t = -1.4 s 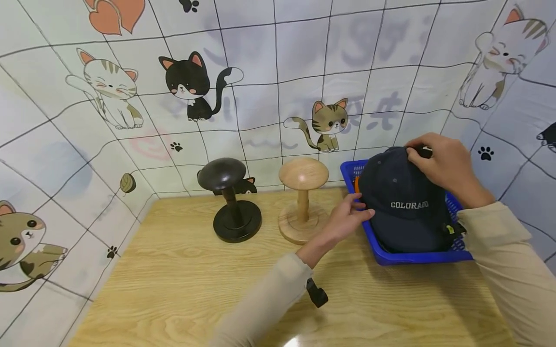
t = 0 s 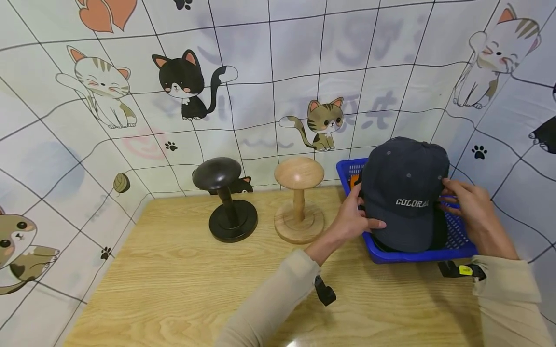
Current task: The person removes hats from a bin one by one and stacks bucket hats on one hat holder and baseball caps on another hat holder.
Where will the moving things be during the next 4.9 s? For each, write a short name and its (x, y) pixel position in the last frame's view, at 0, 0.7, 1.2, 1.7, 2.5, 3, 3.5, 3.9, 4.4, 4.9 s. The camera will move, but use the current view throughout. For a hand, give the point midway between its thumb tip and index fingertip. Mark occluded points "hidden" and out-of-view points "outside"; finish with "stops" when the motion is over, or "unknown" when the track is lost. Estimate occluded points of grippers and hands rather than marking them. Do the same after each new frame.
navy Colorado baseball cap: (406, 191) (415, 189) (385, 178) (330, 171) (300, 183) (300, 189) (299, 193) (298, 196) (298, 200) (298, 202)
left hand: (381, 202) (382, 195) (351, 185) (300, 179) (274, 190) (275, 194) (275, 190) (276, 192) (273, 195) (276, 198)

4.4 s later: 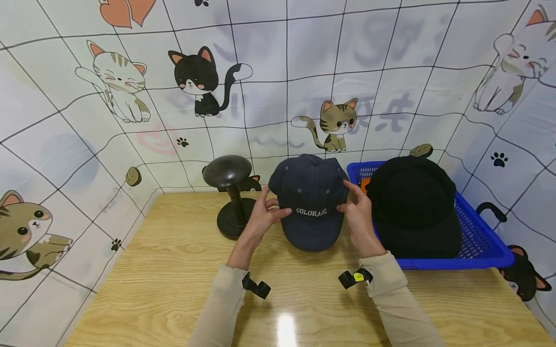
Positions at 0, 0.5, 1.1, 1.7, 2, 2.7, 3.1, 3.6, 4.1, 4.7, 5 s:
left hand: (283, 195) (286, 198) (286, 203) (287, 210) (287, 209) (270, 184) (303, 188) (380, 216) (387, 212) (388, 209) (390, 206)
right hand: (346, 194) (344, 197) (342, 201) (341, 205) (342, 205) (353, 187) (382, 176) (405, 166) (413, 163) (438, 152) (448, 146)

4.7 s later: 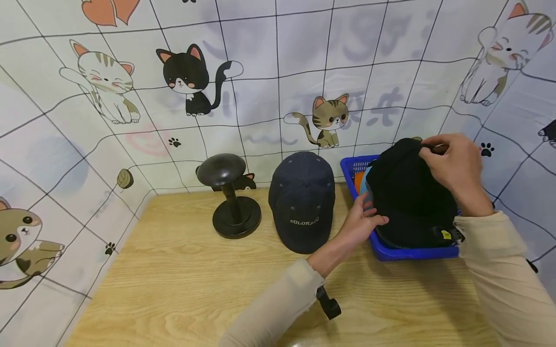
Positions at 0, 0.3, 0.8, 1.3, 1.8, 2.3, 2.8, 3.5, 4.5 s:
plain black baseball cap: (412, 192) (414, 191) (415, 180) (416, 193) (419, 193) (419, 176) (383, 160) (314, 175) (303, 194)
left hand: (381, 203) (383, 199) (386, 192) (383, 196) (383, 193) (378, 177) (339, 163) (281, 177) (274, 190)
right hand: (428, 145) (437, 139) (442, 128) unknown

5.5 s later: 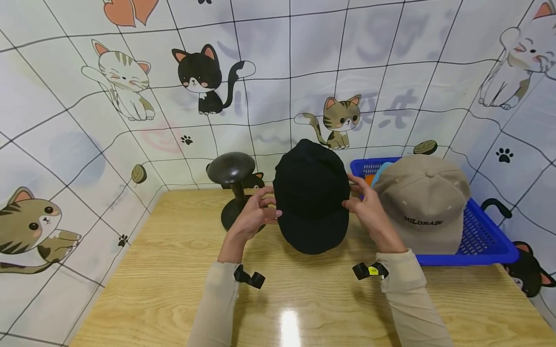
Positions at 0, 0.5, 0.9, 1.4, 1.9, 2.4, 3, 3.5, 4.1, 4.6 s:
left hand: (284, 201) (285, 207) (281, 205) (281, 202) (285, 202) (288, 207) (287, 209) (285, 210) (286, 190) (322, 205)
right hand: (349, 187) (348, 191) (347, 192) (347, 190) (349, 197) (346, 206) (343, 212) (344, 211) (356, 191) (394, 173)

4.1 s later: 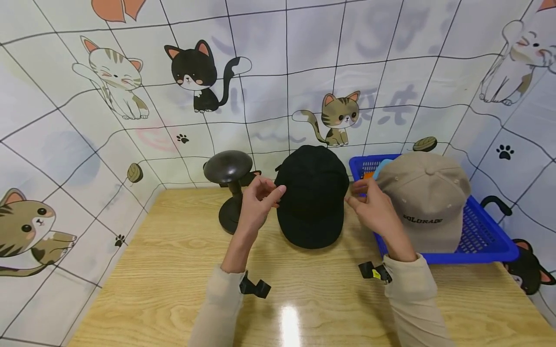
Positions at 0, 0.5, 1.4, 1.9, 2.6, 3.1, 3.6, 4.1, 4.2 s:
beige Colorado baseball cap: (423, 200) (423, 200) (420, 202) (422, 200) (431, 195) (432, 207) (432, 205) (426, 189) (418, 182)
left hand: (283, 190) (320, 204) (377, 201) (381, 196) (392, 189) (394, 199) (394, 199) (382, 182) (372, 177)
right hand: (354, 189) (393, 172) (436, 172) (452, 165) (472, 140) (488, 163) (486, 190) unknown

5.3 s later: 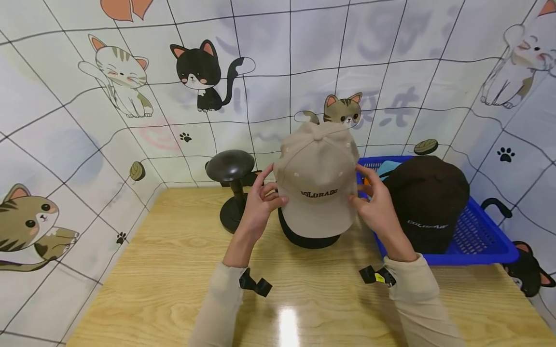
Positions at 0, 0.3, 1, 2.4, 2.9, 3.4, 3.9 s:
beige Colorado baseball cap: (317, 179) (317, 184) (314, 190) (313, 197) stops
left hand: (284, 181) (283, 184) (283, 190) (282, 205) (283, 205) (276, 207) (318, 215)
right hand: (355, 179) (352, 184) (345, 195) (344, 208) (343, 208) (351, 203) (387, 180)

